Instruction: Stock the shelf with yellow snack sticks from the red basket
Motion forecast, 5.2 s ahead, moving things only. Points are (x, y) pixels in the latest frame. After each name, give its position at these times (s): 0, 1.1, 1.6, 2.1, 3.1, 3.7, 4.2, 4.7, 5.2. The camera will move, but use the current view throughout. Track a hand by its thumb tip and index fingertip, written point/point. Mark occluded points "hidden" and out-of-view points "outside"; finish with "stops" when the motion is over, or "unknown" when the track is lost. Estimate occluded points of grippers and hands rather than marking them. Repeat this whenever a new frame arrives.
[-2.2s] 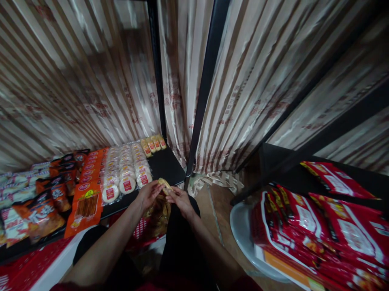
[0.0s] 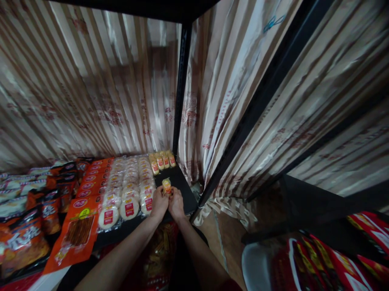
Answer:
yellow wrapped snack stick: (167, 187) (164, 166) (162, 163) (161, 163) (160, 167) stops
left hand: (169, 193)/(168, 188) (171, 175)/(170, 171) (168, 174)/(167, 169) (165, 174)/(166, 168) unknown
right hand: (170, 196)/(169, 189) (167, 174)/(167, 171) (165, 171)/(164, 168) (166, 172)/(165, 169) (171, 198)/(165, 194) (160, 240)/(155, 233) (145, 266)/(143, 270) (144, 281)/(142, 284) (142, 279)/(140, 282)

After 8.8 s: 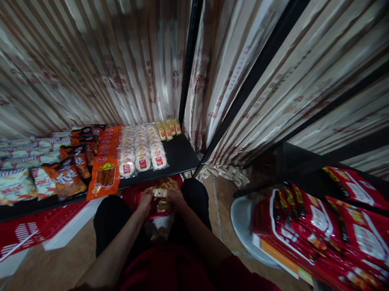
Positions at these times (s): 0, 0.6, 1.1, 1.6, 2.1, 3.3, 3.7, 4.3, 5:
yellow wrapped snack stick: (160, 193) (164, 192) (167, 191) (168, 191) (170, 190) (175, 184) (177, 181) (179, 169) (181, 154)
left hand: (155, 193)/(154, 188) (158, 193)/(157, 187) (161, 192)/(160, 186) (163, 190)/(163, 182) (163, 188)/(163, 182) (174, 191)/(173, 183) (181, 186)/(178, 182) (183, 176)/(180, 172) (180, 159)/(181, 157)
right hand: (166, 191)/(164, 189) (170, 191)/(171, 190) (172, 193)/(172, 188) (175, 198)/(169, 193) (179, 198)/(172, 196) (181, 183)/(177, 179) (179, 177)/(179, 169) (183, 171)/(186, 167) (183, 159)/(183, 155)

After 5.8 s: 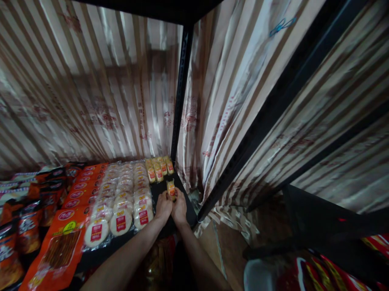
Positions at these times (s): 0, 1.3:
yellow wrapped snack stick: (171, 189) (167, 171)
left hand: (169, 195)/(169, 193) (167, 184)/(164, 180)
right hand: (173, 197)/(174, 188) (168, 177)/(169, 173)

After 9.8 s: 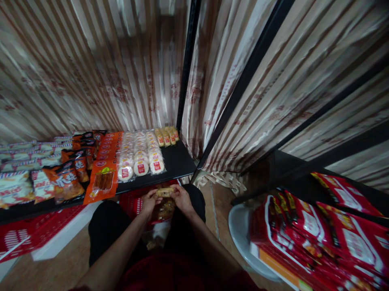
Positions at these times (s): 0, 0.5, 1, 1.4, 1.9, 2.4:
yellow wrapped snack stick: (164, 192) (168, 192) (170, 193) (173, 188) (176, 184) (177, 176)
left hand: (159, 193)/(158, 191) (162, 194)/(159, 192) (164, 193)/(162, 192) (166, 190)/(165, 190) (172, 182)/(171, 180) (174, 175)/(177, 171)
right hand: (171, 193)/(170, 188) (175, 195)/(173, 190) (179, 196)/(177, 191) (180, 194)/(178, 191) (180, 189)/(182, 188) (180, 183)/(180, 175)

